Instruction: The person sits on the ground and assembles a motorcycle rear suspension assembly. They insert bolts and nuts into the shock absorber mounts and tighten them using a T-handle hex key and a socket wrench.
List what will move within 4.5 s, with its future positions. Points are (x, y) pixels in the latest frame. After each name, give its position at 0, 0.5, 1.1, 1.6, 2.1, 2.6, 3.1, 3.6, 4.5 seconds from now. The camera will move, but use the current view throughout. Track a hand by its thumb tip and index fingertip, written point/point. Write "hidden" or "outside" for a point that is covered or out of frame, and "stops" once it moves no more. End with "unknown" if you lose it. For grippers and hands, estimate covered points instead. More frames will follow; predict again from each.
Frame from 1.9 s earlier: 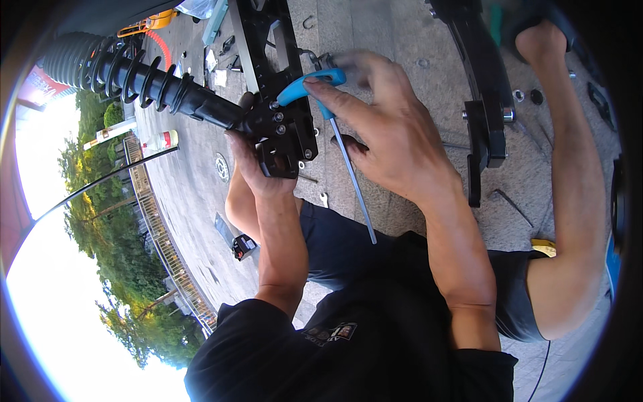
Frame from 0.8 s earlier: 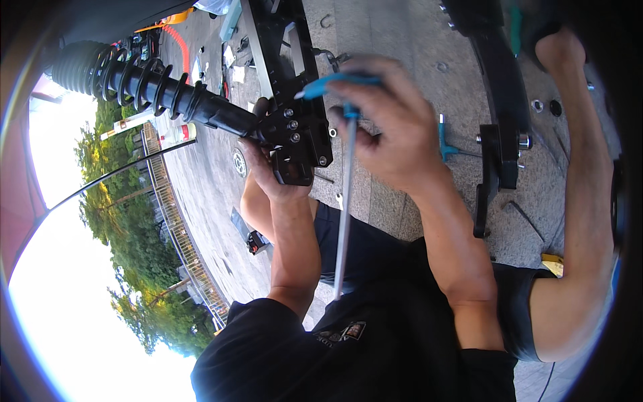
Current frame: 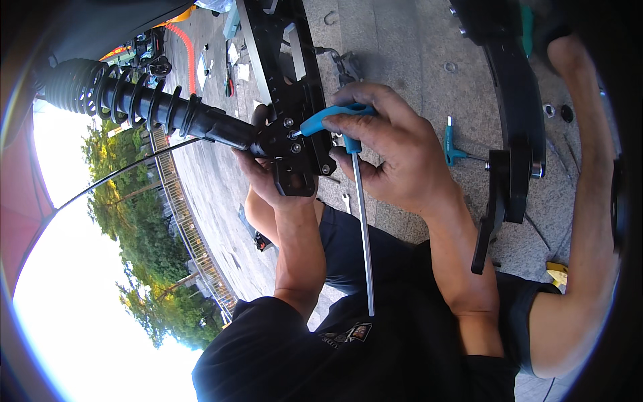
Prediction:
blue T-handle hex key: (353, 141) (341, 136) (338, 102) (340, 149) hidden hidden hidden hidden (345, 109)
right hand: (346, 157)/(332, 122) (344, 159)/(326, 128) (327, 122)/(325, 66) (338, 260)/(337, 201) (409, 113)/(408, 96) (488, 38)/(490, 22) (525, 67)/(527, 52) (504, 73)/(504, 57) (350, 121)/(335, 102)

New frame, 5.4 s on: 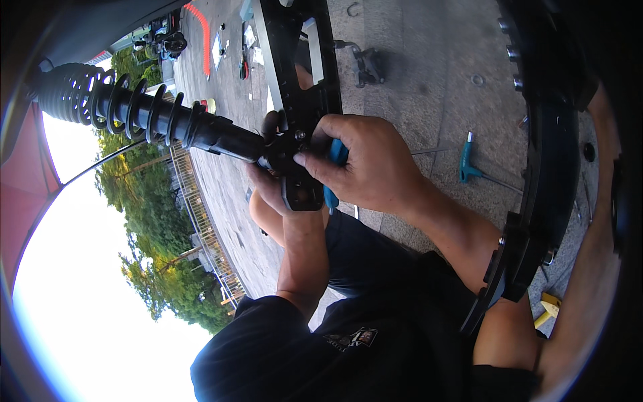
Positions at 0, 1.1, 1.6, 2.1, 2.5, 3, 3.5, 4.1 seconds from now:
left hand: (239, 163)/(271, 114) (239, 164)/(271, 115) (242, 162)/(270, 113) (243, 163)/(270, 115) (244, 163)/(271, 115) (243, 163)/(270, 114) (245, 162)/(277, 116) (250, 157)/(286, 114)

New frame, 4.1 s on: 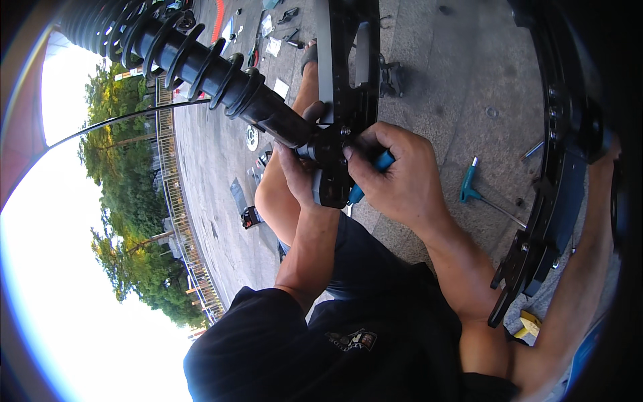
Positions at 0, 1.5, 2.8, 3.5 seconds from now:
left hand: (273, 143)/(317, 107) (277, 134)/(322, 100) (308, 188)/(343, 132) (312, 189)/(337, 135)
right hand: (350, 148)/(360, 151) (350, 140)/(362, 142) (399, 180)/(421, 145) (399, 178)/(424, 144)

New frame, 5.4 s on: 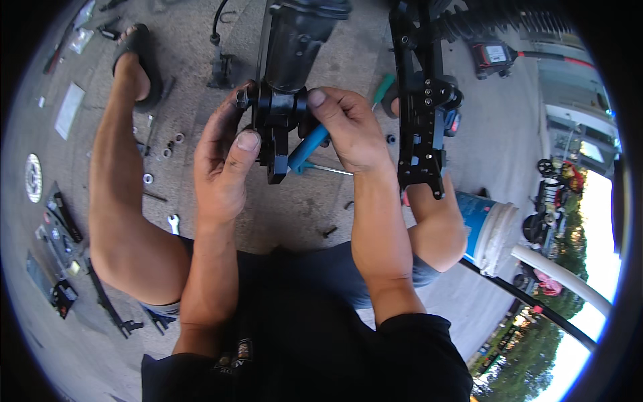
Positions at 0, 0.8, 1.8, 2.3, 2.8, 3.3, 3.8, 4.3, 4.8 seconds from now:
blue T-handle hex key: (313, 140) (271, 140) (276, 128) (292, 126) (296, 153) (282, 174) (291, 195) (295, 185) (299, 174)
silver socket-head bolt: hidden hidden hidden (272, 109) (279, 118) (262, 147) (257, 167) (256, 153) (249, 146)
left hand: (248, 135)/(239, 94) (160, 92)/(204, 69) (151, 90)/(214, 51) (188, 79)/(207, 49) (159, 95)/(218, 71) (202, 167)/(210, 162) (234, 170)/(250, 167) (244, 161)/(247, 156) (216, 163)/(224, 157)
right hand: (303, 102)/(299, 114) (267, 107)/(266, 108) (268, 115)/(265, 113) (288, 118)/(280, 107) (289, 122)/(282, 116) (274, 149)/(266, 142) (276, 168)/(271, 159) (275, 155)/(271, 145) (288, 135)/(285, 125)

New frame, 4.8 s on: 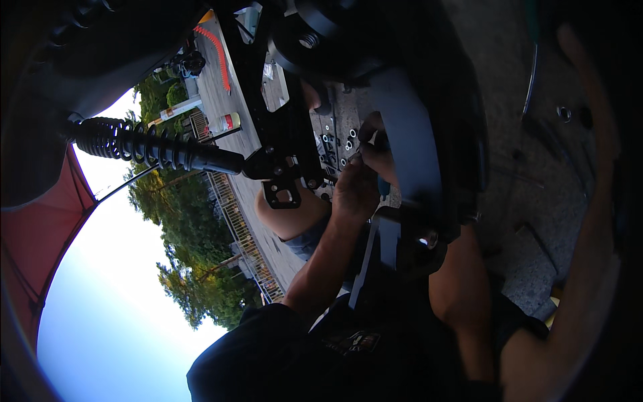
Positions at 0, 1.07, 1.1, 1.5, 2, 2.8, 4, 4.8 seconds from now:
blue T-handle hex key: (384, 185) (354, 190) (353, 190) (341, 193) (337, 177) (341, 154) (334, 128) (340, 129)
silver socket-head bolt: (357, 153) hidden hidden hidden hidden hidden (283, 153) (286, 152)
left hand: (351, 163)/(362, 156) (343, 171)/(364, 156) (343, 172)/(363, 156) (341, 179)/(362, 163) (347, 174)/(365, 161) (370, 172)/(387, 161) (366, 169)/(390, 157) (361, 204)/(383, 198)
right hand: (362, 146)/(359, 135) (284, 161)/(292, 150) (284, 160)/(293, 150) (285, 157)/(300, 147) (286, 159)/(299, 146) (286, 153)/(297, 144) (304, 152)/(294, 125) (294, 154)/(295, 119)

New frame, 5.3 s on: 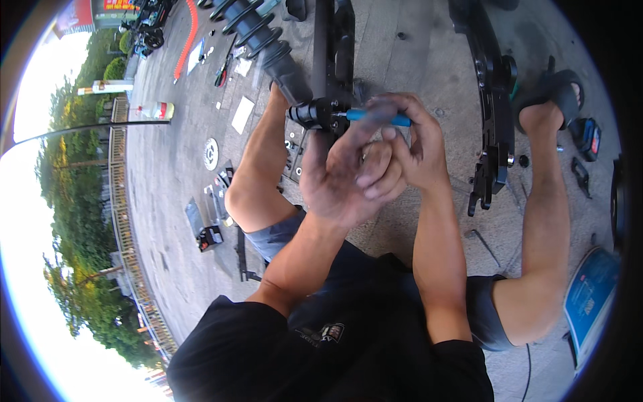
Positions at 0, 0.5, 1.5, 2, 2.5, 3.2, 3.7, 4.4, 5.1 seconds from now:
blue T-handle hex key: (387, 119) (403, 106) (441, 104) (436, 54) (390, 43) stops
silver socket-head bolt: (337, 115) (349, 109) (368, 105) (337, 114) (337, 114) (337, 114) hidden hidden hidden
left hand: (304, 133)/(391, 122) (346, 205)/(365, 206) (362, 216)/(374, 213) (361, 215)/(372, 216) (356, 211)/(363, 206) (375, 204)/(382, 203) (387, 202)/(395, 201) (394, 205)/(404, 199) (400, 208)/(411, 200)
right hand: (387, 121)/(382, 96) (403, 97)/(386, 85) (445, 95)/(417, 117) (440, 68)/(408, 75) (424, 105)/(429, 102) (365, 117)/(366, 123) (352, 111)/(357, 126) (369, 103)/(367, 115) (384, 100)/(378, 111)

